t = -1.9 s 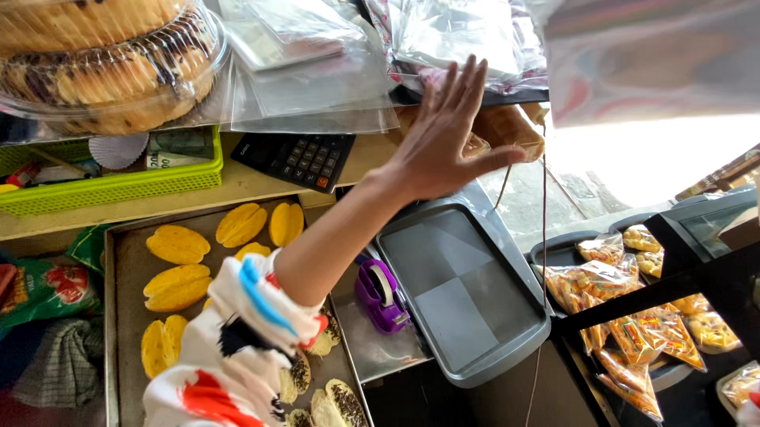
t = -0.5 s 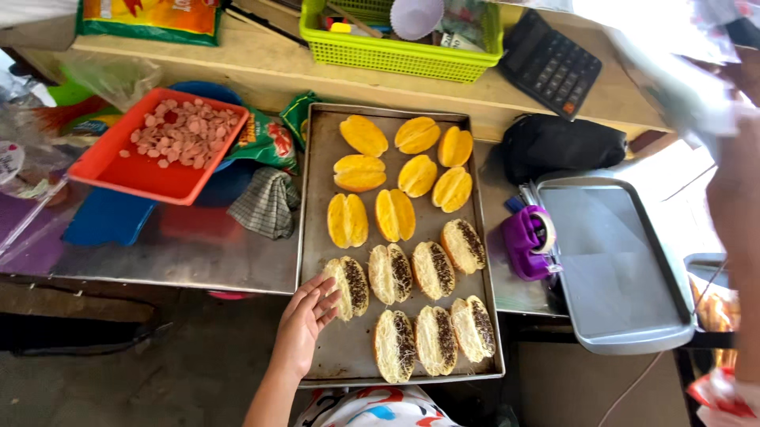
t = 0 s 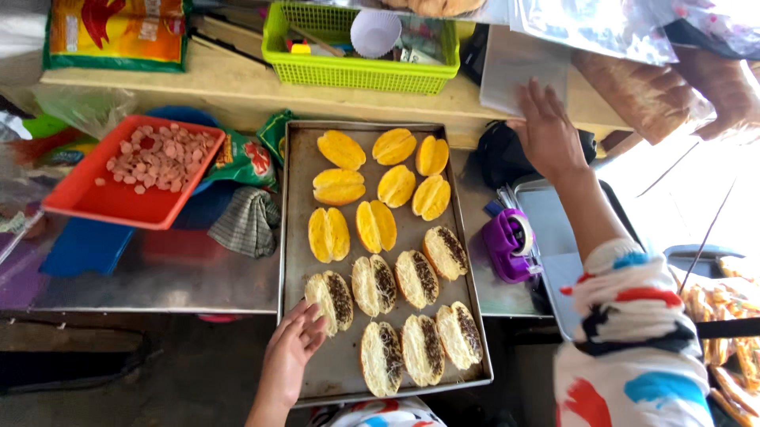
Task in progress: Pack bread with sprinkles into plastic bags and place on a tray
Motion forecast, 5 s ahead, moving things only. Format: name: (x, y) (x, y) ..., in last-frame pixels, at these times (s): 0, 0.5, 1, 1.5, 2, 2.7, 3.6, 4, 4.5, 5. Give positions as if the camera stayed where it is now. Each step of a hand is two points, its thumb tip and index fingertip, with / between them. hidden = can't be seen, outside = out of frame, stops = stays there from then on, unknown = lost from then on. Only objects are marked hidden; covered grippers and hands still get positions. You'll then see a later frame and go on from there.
stack of clear plastic bags: (524, 71) (520, 131) stops
clear plastic bag: hidden (487, 147) (409, 306) (395, 309) (423, 344) (443, 378) (430, 365) (382, 329) (346, 309) (353, 316)
bun with chocolate sprinkles and cheese: (460, 334) (460, 334) (460, 334) (460, 334) (460, 334) (460, 334) (460, 334) (460, 334) (462, 333) (481, 322)
left hand: (302, 319)/(308, 303) (323, 301)/(315, 273) (406, 314)/(401, 300) (374, 319)/(368, 304) (400, 354)/(400, 329) (396, 388)/(414, 344) (402, 363)/(421, 328) (340, 328)/(363, 297) (308, 322)/(333, 286) (317, 324)/(339, 290)
right hand: (510, 123)/(520, 87) (520, 163)/(506, 178) (456, 282)/(444, 267) (420, 332)/(420, 315) (452, 350)/(414, 334) (409, 390)/(381, 384) (419, 389)/(402, 352) (501, 356)/(498, 342) (482, 355)/(475, 357) (512, 340)/(504, 337)

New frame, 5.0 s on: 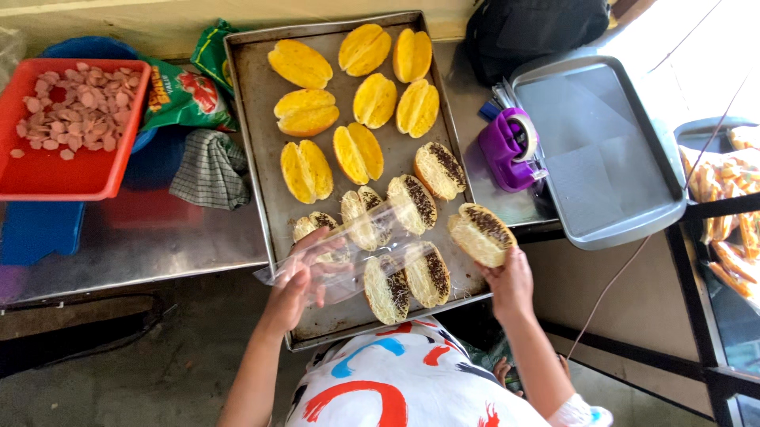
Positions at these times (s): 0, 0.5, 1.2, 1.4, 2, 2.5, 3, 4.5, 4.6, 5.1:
clear plastic bag: (344, 255) (378, 246) (422, 262) (421, 269) (411, 254) (415, 227) (413, 226) (409, 242) (410, 246) (416, 256)
bun with chocolate sprinkles and cheese: (482, 235) (488, 227) (397, 281) (379, 298) (361, 289) (376, 277) (381, 272) (392, 288) (394, 291) (400, 299)
left hand: (304, 273)/(325, 229) (340, 274)/(359, 223) (385, 293)/(395, 231) (376, 293)/(390, 234) (362, 306)/(369, 232) (369, 357)/(361, 236) (394, 191)/(402, 187) (356, 193)/(398, 207) (369, 195)/(401, 213) (396, 207)/(417, 224)
right hand: (515, 246)/(505, 245) (543, 209)/(515, 208) (472, 234)/(456, 240) (458, 254)/(430, 237) (509, 184)/(491, 189) (467, 193)/(441, 188) (464, 179)/(444, 176) (440, 193)/(431, 195) (440, 194)/(433, 200) (435, 196)/(427, 195)

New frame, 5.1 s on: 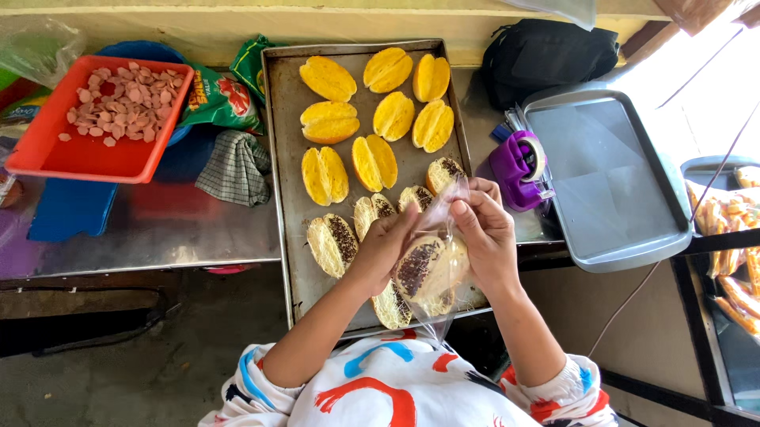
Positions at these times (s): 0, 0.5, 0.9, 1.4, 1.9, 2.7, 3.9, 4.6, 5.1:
clear plastic bag: (432, 259) (435, 265) (437, 271) (433, 295) (434, 331) (438, 302) (459, 285) (500, 332) (454, 317)
bun with chocolate sprinkles and cheese: (430, 268) (433, 273) (436, 278) (428, 300) (436, 324) (447, 294) (477, 273) (544, 312) (478, 309)
left hand: (416, 211)/(435, 229) (435, 225)/(444, 223) (444, 231)/(454, 222) (432, 267)/(430, 269) (428, 285)/(425, 291) (418, 259)/(415, 267) (421, 242)/(420, 245) (488, 264)/(479, 289) (457, 251)/(455, 264)
right hand: (455, 202)/(447, 201) (451, 207)/(461, 195) (455, 224)/(457, 196) (459, 248)/(453, 263) (448, 305)/(440, 316) (536, 190)/(537, 194) (560, 211)/(563, 215) (496, 332)/(495, 337) (458, 340)/(453, 333)

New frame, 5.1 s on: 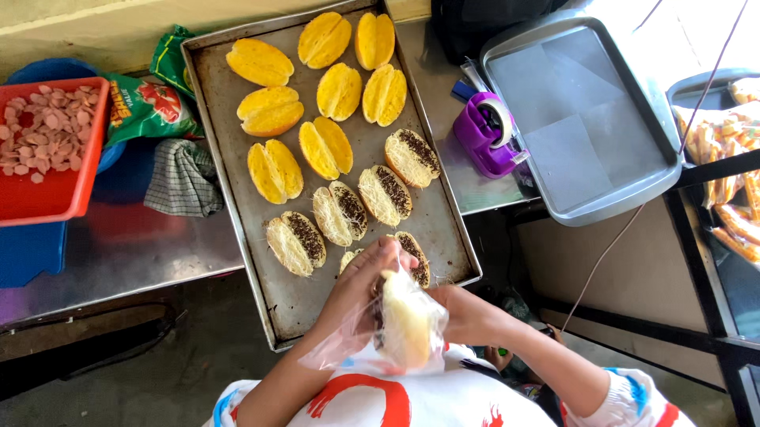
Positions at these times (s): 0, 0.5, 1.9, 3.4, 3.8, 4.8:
clear plastic bag: (392, 324) (447, 250) (524, 62) stops
clear plastic bag: hidden hidden hidden (404, 259) (410, 277) (396, 303)
bun with chocolate sprinkles and cheese: (404, 320) (446, 248) (521, 66) stops
left hand: (393, 248)/(395, 262) (394, 214)/(416, 214) (240, 284)/(245, 259) (386, 265)/(384, 242) (400, 280)/(407, 252) (352, 325)/(376, 276)
right hand: (418, 334)/(414, 326) (494, 224)/(450, 228) outside (404, 268)/(381, 250) (404, 275)/(388, 265) (366, 332)/(339, 317)

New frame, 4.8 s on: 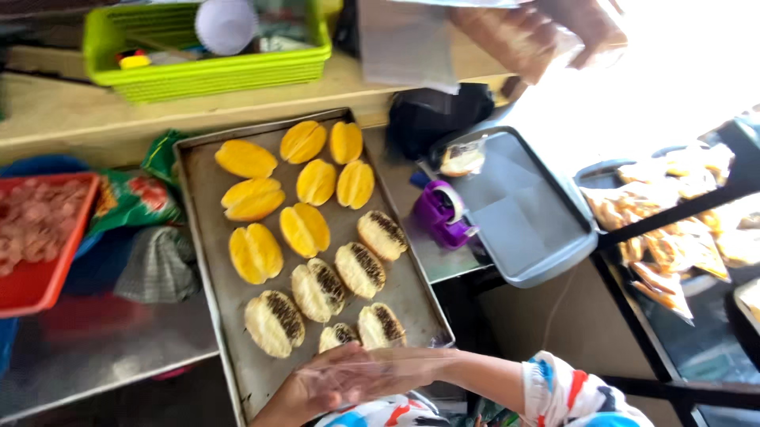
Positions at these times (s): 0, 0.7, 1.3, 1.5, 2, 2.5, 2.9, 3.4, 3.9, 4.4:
clear plastic bag: (380, 370) (372, 362) (366, 340) (338, 334) (264, 325) (274, 319) (290, 318) (314, 309) (355, 305) (358, 310)
bun with chocolate sprinkles and cheese: (381, 329) (381, 329) (381, 329) (381, 329) (381, 329) (375, 323) (392, 323) (419, 269) (351, 315) (331, 330)
left hand: (341, 397)/(357, 347) (340, 370)/(358, 345) (323, 345)/(354, 335) (289, 344)/(314, 314) (220, 353)/(245, 319) (230, 346)/(256, 312) (250, 339)/(278, 313) (273, 336)/(291, 294) (308, 327)/(335, 310) (312, 331)/(327, 294)
right hand: (355, 400)/(326, 391) (363, 407)/(323, 365) (386, 349)/(353, 320) (406, 329)/(374, 280) (417, 364)/(408, 356) (411, 332)/(401, 320) (434, 322)/(421, 312) (480, 242)/(453, 242) (405, 265)/(390, 258) (386, 311)/(357, 280)

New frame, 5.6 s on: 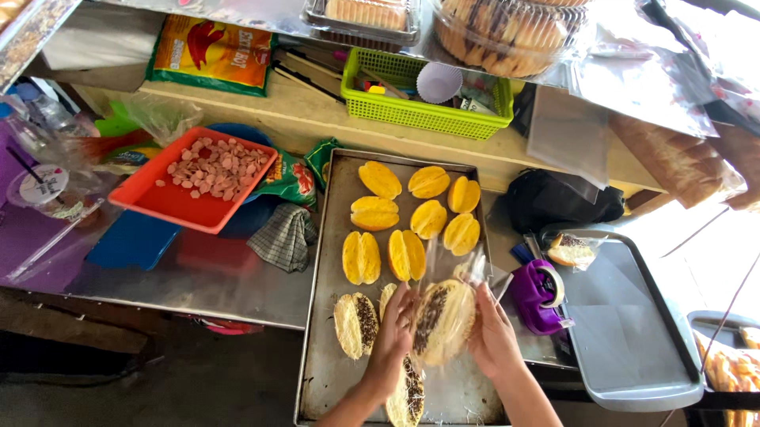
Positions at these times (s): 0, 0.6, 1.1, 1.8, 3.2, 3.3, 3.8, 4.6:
clear plastic bag: (446, 306) (433, 324) (422, 318) (425, 331) (435, 343) (437, 343) (430, 355) (424, 400)
bun with chocolate sprinkles and cheese: (443, 321) (430, 332) (423, 334) (420, 348) (431, 353) (432, 353) (426, 366) (417, 407)
left hand: (407, 334)/(401, 285) (418, 280)/(421, 270) (419, 287)/(425, 276) (426, 296)/(428, 281) (421, 297)/(435, 306) (421, 299)/(435, 316) (436, 318)/(436, 337) (433, 353)/(421, 352)
right hand: (482, 290)/(464, 283) (470, 284)/(457, 290) (469, 286)/(452, 285) (438, 302)/(436, 301) (457, 296)/(448, 294) (458, 298)/(450, 294) (448, 304)/(451, 287) (443, 350)/(448, 363)

